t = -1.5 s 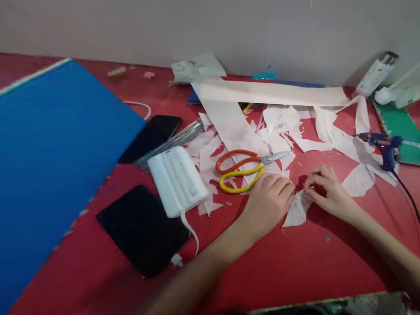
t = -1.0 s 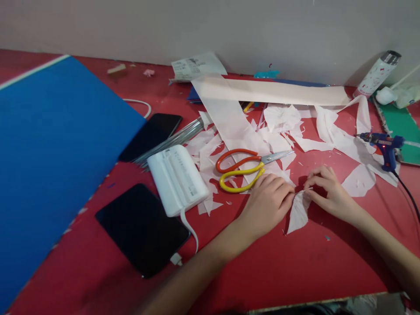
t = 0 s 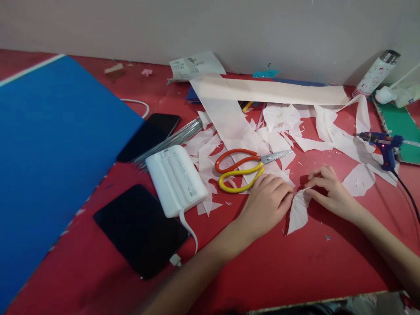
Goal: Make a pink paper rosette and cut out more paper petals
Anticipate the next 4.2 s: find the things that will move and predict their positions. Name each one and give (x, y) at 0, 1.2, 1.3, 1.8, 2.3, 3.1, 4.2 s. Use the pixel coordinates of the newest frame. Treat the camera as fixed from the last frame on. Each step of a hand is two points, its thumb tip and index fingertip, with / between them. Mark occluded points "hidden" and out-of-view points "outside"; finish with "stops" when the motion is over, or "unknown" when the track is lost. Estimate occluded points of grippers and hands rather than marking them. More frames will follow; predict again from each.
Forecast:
pleated pink paper petal on thin wire: (299, 212) (296, 206) stops
left hand: (292, 193)/(291, 199) (287, 190)/(288, 197) stops
right hand: (308, 190)/(305, 193) (308, 190)/(305, 189) (308, 190)/(306, 190) (309, 189)/(308, 189) (310, 187)/(309, 188) (320, 176)/(317, 185) (309, 184)/(306, 186)

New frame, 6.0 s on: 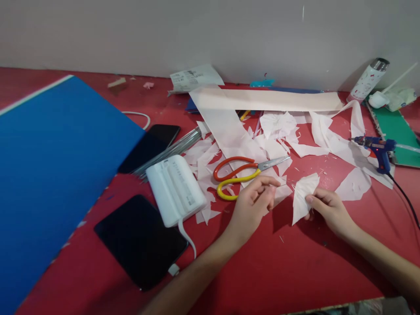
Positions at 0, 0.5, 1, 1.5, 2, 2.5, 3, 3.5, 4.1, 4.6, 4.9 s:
pleated pink paper petal on thin wire: (303, 196) (305, 194) (292, 223) (291, 225) (291, 226) (291, 226) (290, 228) (291, 229) (292, 237) stops
left hand: (273, 187)/(278, 188) (285, 199)/(286, 205) (291, 206)/(275, 221) (290, 208)/(278, 215) (287, 208)/(280, 213) (287, 208)/(279, 214) (286, 208)/(279, 215) (289, 210)/(280, 214) (291, 213)/(285, 221) (291, 213)/(288, 220) (294, 214)/(290, 219)
right hand: (304, 195)/(306, 212) (308, 196)/(308, 209) (295, 221)/(295, 234) (293, 223)/(293, 237) (292, 225)/(294, 238) (292, 223)/(295, 238) (291, 224)/(294, 239) (292, 224)/(295, 239) (295, 220)/(300, 235) (294, 222)/(298, 235) (295, 221)/(301, 236)

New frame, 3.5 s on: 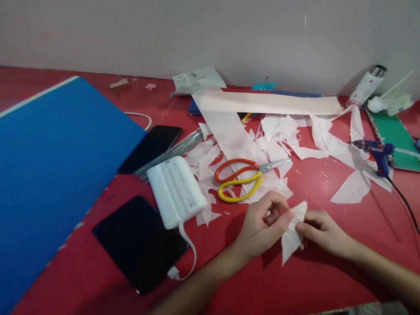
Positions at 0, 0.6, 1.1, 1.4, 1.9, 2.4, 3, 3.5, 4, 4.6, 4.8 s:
pleated pink paper petal on thin wire: (293, 231) (294, 239) stops
left hand: (291, 212)/(282, 216) (293, 215)/(287, 223) (293, 215)/(290, 223) (296, 216)/(292, 221) (284, 206)/(283, 218) (294, 214)/(291, 218) (288, 214)/(288, 222) (281, 207)/(281, 215) (287, 213)/(287, 219) (287, 213)/(285, 221) (286, 212)/(284, 221)
right hand: (294, 226)/(296, 241) (296, 223)/(301, 238) (296, 225)/(299, 238) (297, 223)/(303, 238) (298, 222)/(306, 238) (298, 221)/(302, 236) (295, 223)/(297, 237) (297, 221)/(303, 236) (295, 223)/(308, 236) stops

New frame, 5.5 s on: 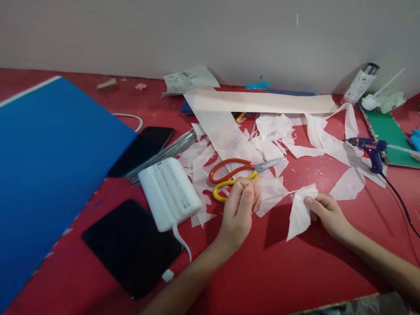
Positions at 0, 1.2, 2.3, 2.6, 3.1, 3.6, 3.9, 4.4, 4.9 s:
pleated pink paper petal on thin wire: (301, 211) (307, 189) (325, 191) (325, 194) (323, 195) (322, 193) (322, 192) (323, 187) (321, 185)
scissors with red and yellow handles: (246, 174) (248, 176) (286, 199) (293, 200) (290, 198) (289, 199) (291, 195) (294, 191) (295, 189)
left hand: (251, 184)/(250, 203) (245, 185)/(241, 176) (281, 203)/(284, 185) (290, 202)/(292, 186) (287, 204)/(287, 192) (288, 203)/(284, 195) stops
right hand: (304, 198)/(315, 218) (313, 182)/(313, 200) (338, 185)/(328, 199) (336, 187)/(327, 202) (328, 189)/(323, 204) (317, 193)/(316, 208) (319, 189)/(316, 205) (319, 184)/(317, 202) (318, 182)/(315, 202)

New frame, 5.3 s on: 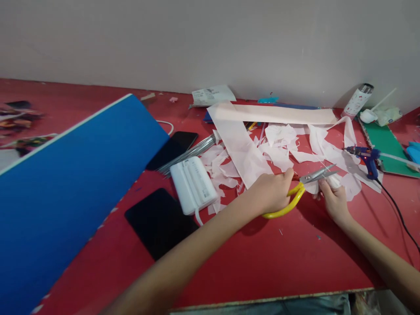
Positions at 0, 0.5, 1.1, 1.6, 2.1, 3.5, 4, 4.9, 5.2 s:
pleated pink paper petal on thin wire: (320, 184) (317, 185) (318, 186) (318, 184) (315, 186) (313, 187) stops
right hand: (318, 179)/(316, 195) (314, 182)/(313, 197) (314, 182)/(313, 197) (317, 180)/(313, 194) (312, 184)/(311, 197) (311, 184)/(310, 197) (310, 184)/(310, 198) (317, 181)/(316, 196) (319, 179)/(316, 196)

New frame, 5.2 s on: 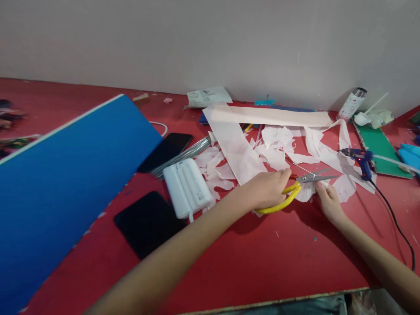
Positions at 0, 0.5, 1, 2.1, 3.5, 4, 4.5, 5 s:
pleated pink paper petal on thin wire: (308, 191) (306, 188) (304, 172) (302, 169) (300, 189) (303, 186) (308, 193) (310, 203)
scissors with red and yellow handles: (293, 183) (293, 181) (290, 167) (285, 163) (266, 177) stops
left hand: (293, 193)/(288, 184) (290, 189)/(285, 183) (278, 190)/(282, 189) (276, 184)/(283, 182) (291, 189)/(287, 196) (289, 184)/(288, 192) (286, 187)/(289, 197) (289, 191)/(290, 204)
right hand: (315, 181)/(312, 198) (312, 178)/(308, 192) (306, 164)/(305, 170) (305, 159)/(307, 168) (301, 179)/(304, 190) (306, 177)/(303, 180) (306, 178)/(306, 183) (310, 183)/(308, 189)

